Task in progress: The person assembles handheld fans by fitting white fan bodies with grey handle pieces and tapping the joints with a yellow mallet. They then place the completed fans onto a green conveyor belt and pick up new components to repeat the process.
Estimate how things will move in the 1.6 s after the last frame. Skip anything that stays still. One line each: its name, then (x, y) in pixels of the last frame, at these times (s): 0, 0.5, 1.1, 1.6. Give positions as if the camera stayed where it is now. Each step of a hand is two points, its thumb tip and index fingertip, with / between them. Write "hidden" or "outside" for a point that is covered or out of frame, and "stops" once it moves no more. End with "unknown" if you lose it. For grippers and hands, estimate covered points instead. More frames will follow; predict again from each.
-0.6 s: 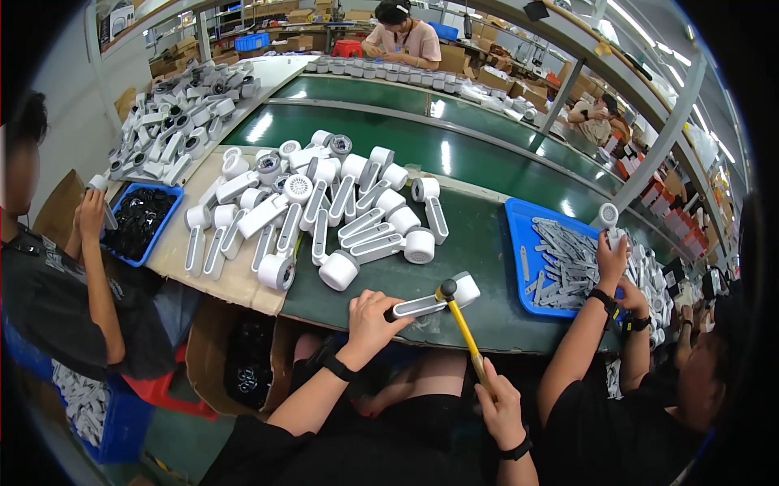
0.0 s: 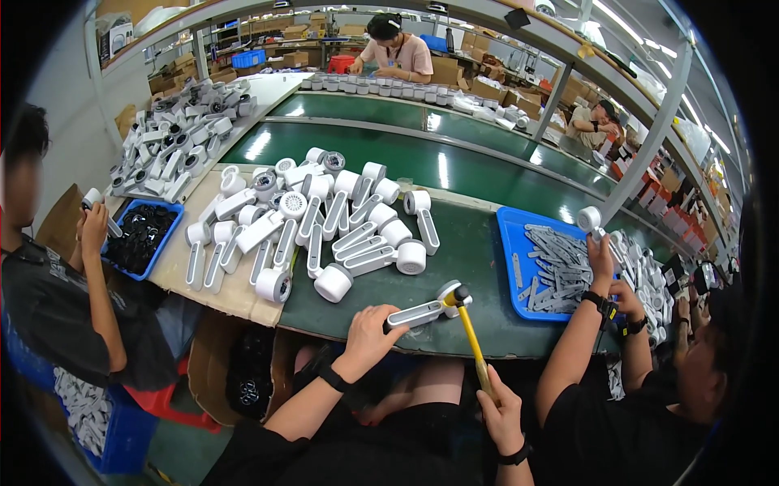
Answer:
yellow-handled mallet: (472, 339) (455, 335) (436, 339) (410, 353)
white handheld fan with grey handle: (431, 310) (415, 309) stops
right hand: (479, 397)/(489, 368) (468, 401)/(477, 370) (460, 395)/(462, 364) (443, 403)/(441, 373)

